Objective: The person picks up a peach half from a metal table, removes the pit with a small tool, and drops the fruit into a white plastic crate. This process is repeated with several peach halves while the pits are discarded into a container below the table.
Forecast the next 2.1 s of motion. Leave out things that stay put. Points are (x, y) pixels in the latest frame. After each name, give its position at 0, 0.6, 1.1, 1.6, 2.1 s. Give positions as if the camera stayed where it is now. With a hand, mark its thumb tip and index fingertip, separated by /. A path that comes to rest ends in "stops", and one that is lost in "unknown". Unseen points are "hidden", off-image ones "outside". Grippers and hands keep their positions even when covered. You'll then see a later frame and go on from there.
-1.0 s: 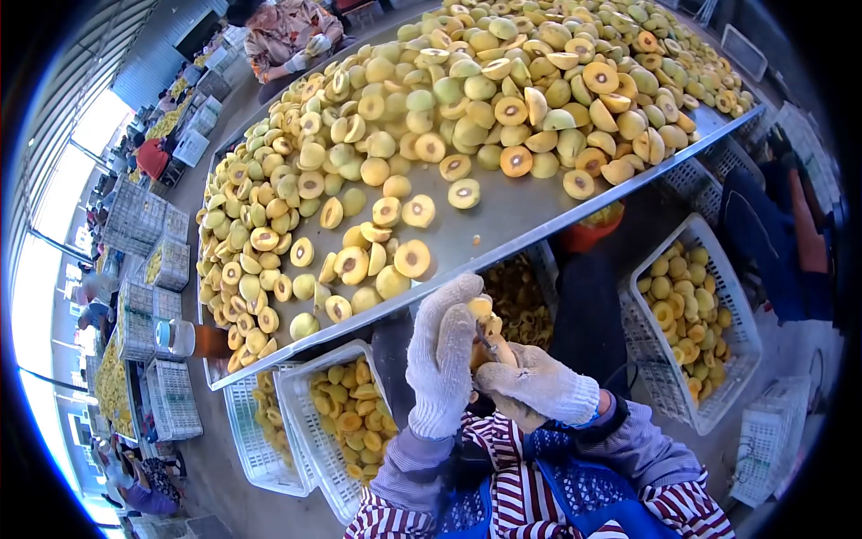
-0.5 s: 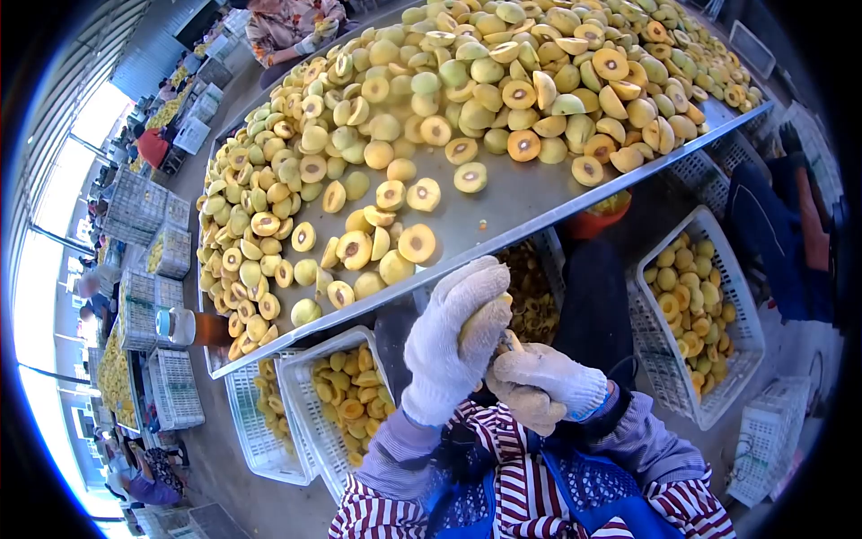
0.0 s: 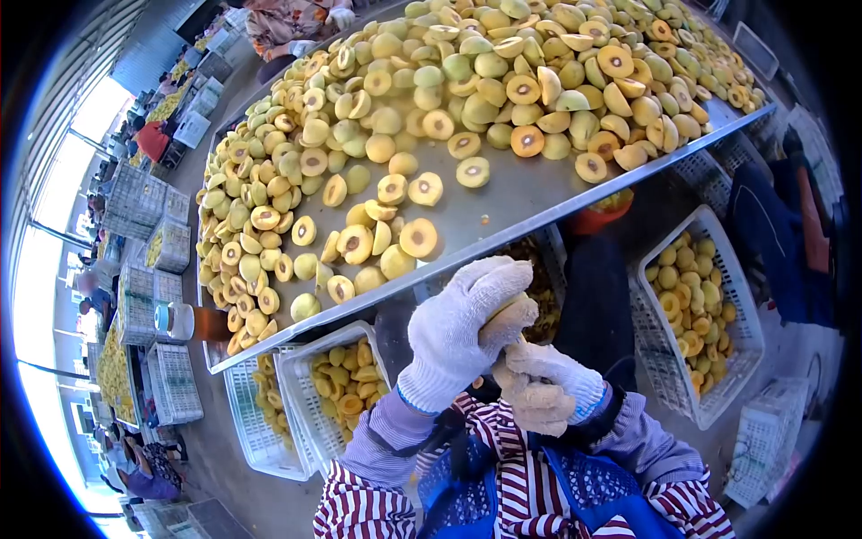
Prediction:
yellow peach half: (514, 312) (530, 319) (518, 320) (466, 319) hidden
small pitting tool with metal loop: (513, 345) (518, 354) (512, 353) (483, 352) (463, 322)
left hand: (521, 305)/(520, 271) (509, 303)/(526, 281) (487, 297)/(516, 277) (418, 280)/(473, 271) (378, 291)/(364, 276)
right hand: (513, 347)/(516, 384) (520, 356)/(531, 389) (515, 360)/(522, 393) (492, 365)/(489, 389) (457, 343)/(458, 350)

